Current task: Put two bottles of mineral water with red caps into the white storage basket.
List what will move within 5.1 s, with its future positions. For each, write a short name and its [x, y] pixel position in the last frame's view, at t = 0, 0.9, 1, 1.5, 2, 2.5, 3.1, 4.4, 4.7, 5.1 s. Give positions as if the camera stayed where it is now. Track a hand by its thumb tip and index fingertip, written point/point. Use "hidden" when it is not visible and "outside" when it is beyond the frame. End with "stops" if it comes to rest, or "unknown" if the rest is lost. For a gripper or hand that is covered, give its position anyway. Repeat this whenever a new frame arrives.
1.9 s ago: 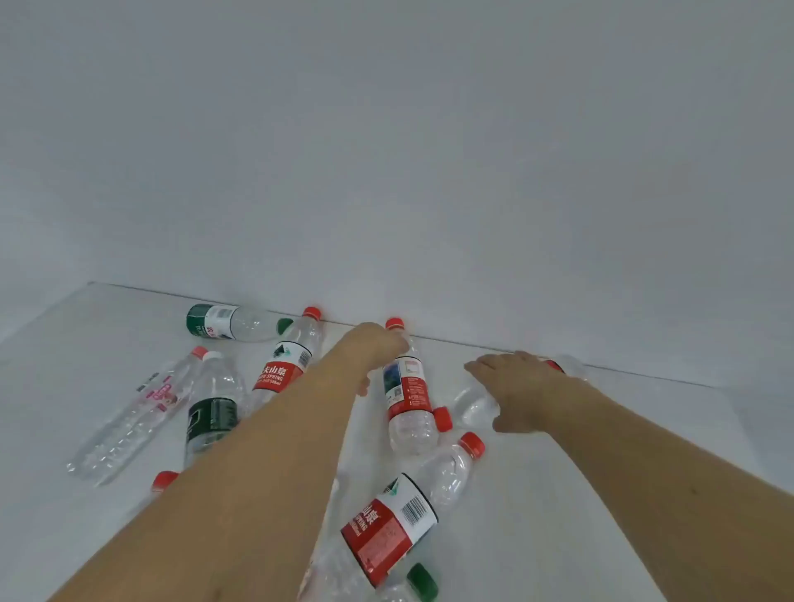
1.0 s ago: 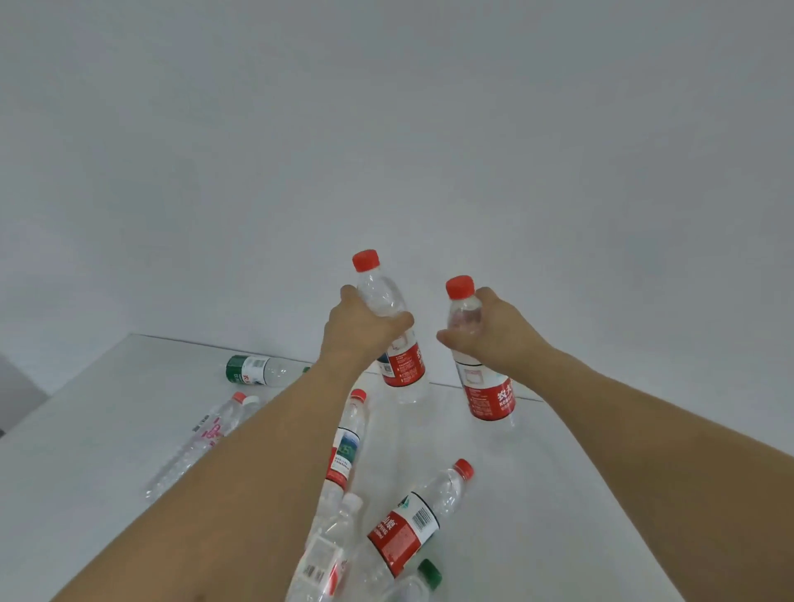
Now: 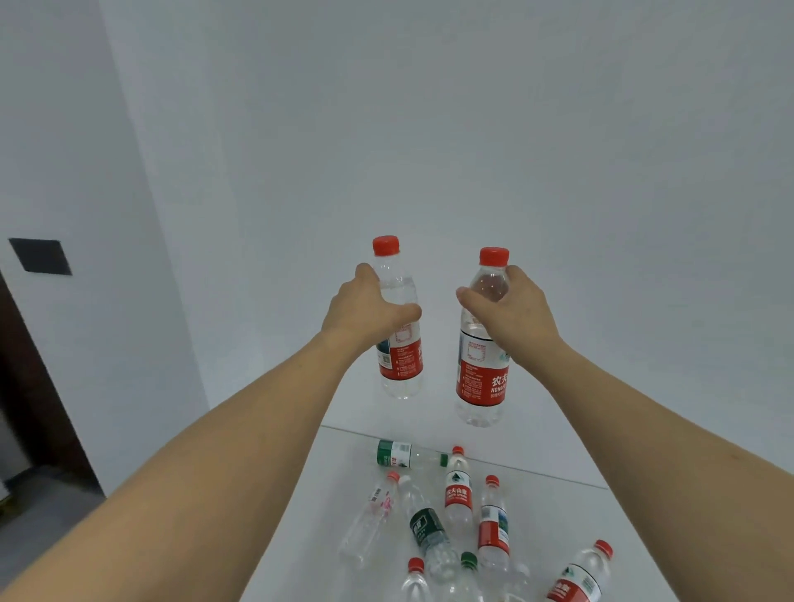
red-capped water bottle with red label: [397, 323] [75, 298] [37, 295] outside outside outside outside outside stops
red-capped water bottle with red label: [484, 341] [141, 308] [103, 305] outside outside outside outside outside stops
left hand: [416, 307]/[382, 281] [105, 285]/[87, 265] [70, 283]/[52, 263] outside outside outside outside outside stops
right hand: [461, 287]/[479, 279] [116, 264]/[150, 260] [77, 264]/[116, 259] outside outside outside outside outside outside outside

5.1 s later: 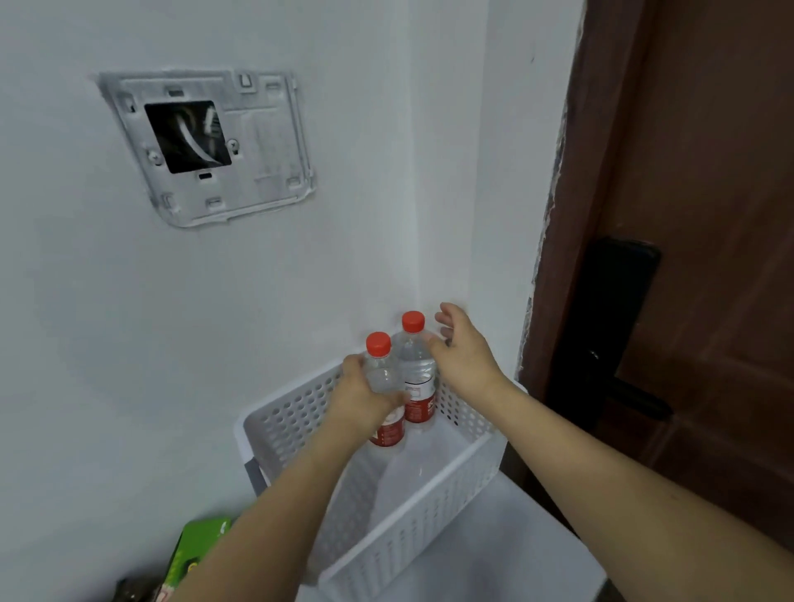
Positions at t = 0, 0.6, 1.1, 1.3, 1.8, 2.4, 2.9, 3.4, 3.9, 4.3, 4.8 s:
red-capped water bottle with red label: [385, 393] [394, 411] stops
left hand: [407, 393]/[372, 362] [739, 448]/[646, 334] unknown
right hand: [424, 332]/[439, 302] outside unknown

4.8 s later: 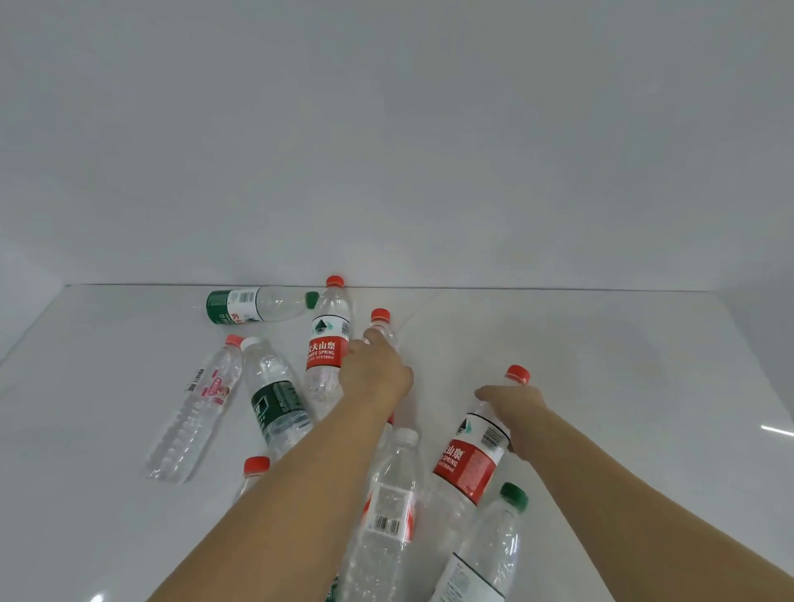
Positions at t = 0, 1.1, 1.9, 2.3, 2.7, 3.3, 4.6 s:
red-capped water bottle with landscape label: [383, 372] [159, 508] hidden hidden hidden hidden outside
red-capped water bottle with red barcode label: [476, 448] outside hidden hidden hidden hidden outside
left hand: [401, 367]/[366, 334] [199, 530]/[16, 440] unknown
right hand: [471, 395]/[502, 398] [304, 376]/[344, 392] unknown

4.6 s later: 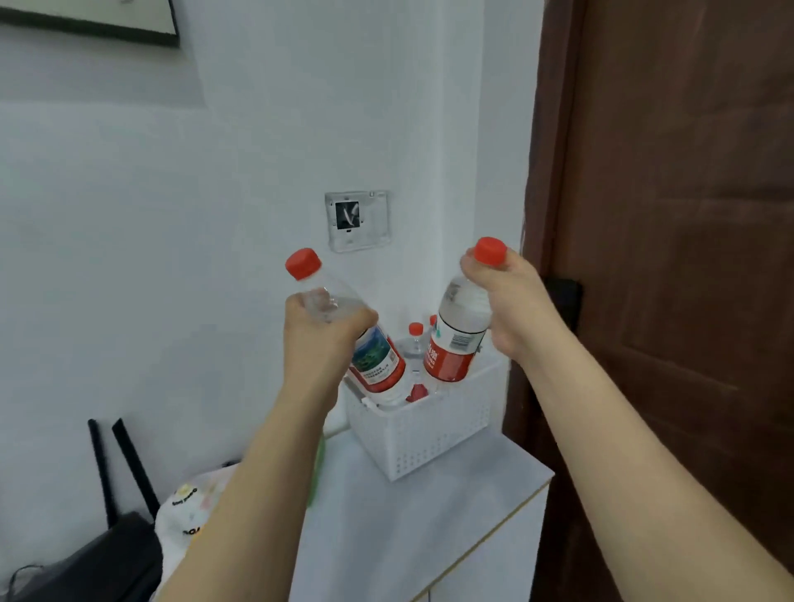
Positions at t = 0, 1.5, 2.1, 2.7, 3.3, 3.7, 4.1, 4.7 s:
red-capped water bottle with landscape label: [356, 335] [367, 383] [386, 391] [417, 406] [417, 406] hidden hidden hidden
red-capped water bottle with red barcode label: [462, 320] [389, 374] [396, 374] [396, 374] hidden hidden hidden hidden
left hand: [372, 314]/[343, 299] [368, 373]/[353, 356] [407, 355]/[383, 323] outside unknown
right hand: [458, 259]/[463, 253] [379, 349]/[384, 341] [468, 357]/[472, 333] outside unknown

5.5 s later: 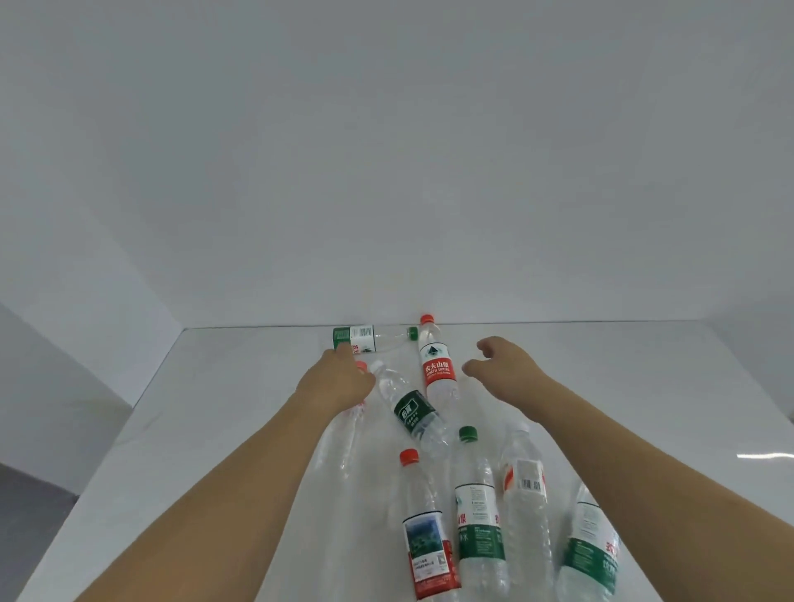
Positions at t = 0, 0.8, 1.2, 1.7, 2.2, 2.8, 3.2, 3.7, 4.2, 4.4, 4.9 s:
clear water bottle with pinkish-red cap and pink label: [346, 425] [352, 418] [348, 410] [346, 310] hidden hidden hidden hidden hidden hidden hidden
red-capped water bottle with red and white label: [437, 362] [436, 362] [450, 363] [481, 286] hidden hidden hidden hidden hidden hidden outside
left hand: [371, 370]/[350, 354] [365, 386]/[348, 375] [366, 381]/[345, 368] [366, 269]/[325, 218] unknown
right hand: [462, 362]/[479, 340] [416, 348]/[440, 338] [432, 346]/[458, 336] [450, 258]/[487, 227] unknown

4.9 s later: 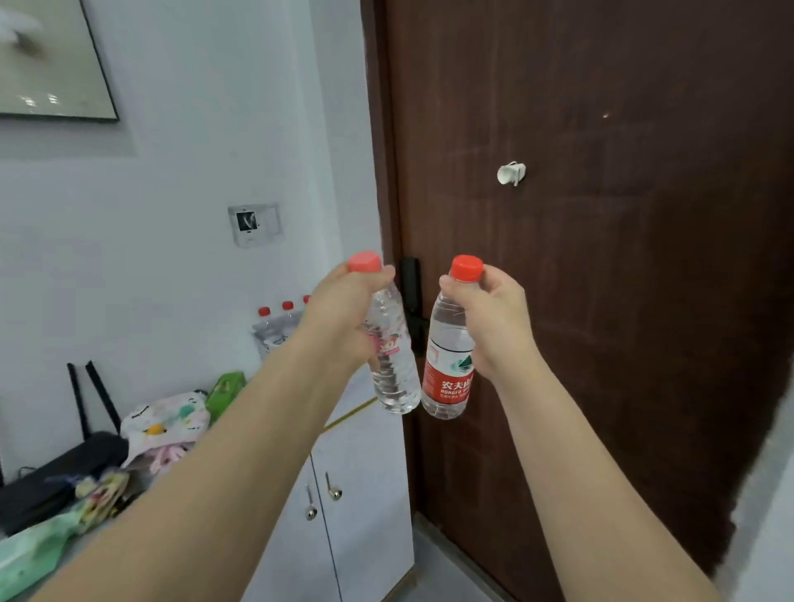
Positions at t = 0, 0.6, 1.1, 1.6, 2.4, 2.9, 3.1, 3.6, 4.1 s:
clear water bottle with pinkish-red cap and pink label: [387, 336] [291, 252] [304, 294] [319, 320] stops
red-capped water bottle with red and white label: [453, 340] [332, 252] [328, 293] [335, 315] stops
left hand: [394, 270]/[382, 260] [294, 221]/[288, 215] [310, 276]/[308, 273] [329, 311]/[323, 304] [328, 324]/[315, 305] [328, 297]/[316, 284] [357, 282]/[349, 269] [452, 293]/[445, 274] [558, 318]/[547, 286]
right hand: [440, 276]/[446, 275] [330, 224]/[332, 221] [320, 278]/[324, 275] [328, 303]/[330, 298] [328, 303]/[331, 299] [357, 291]/[366, 276] [394, 289]/[404, 269] [504, 311]/[519, 281] [632, 365]/[657, 319]

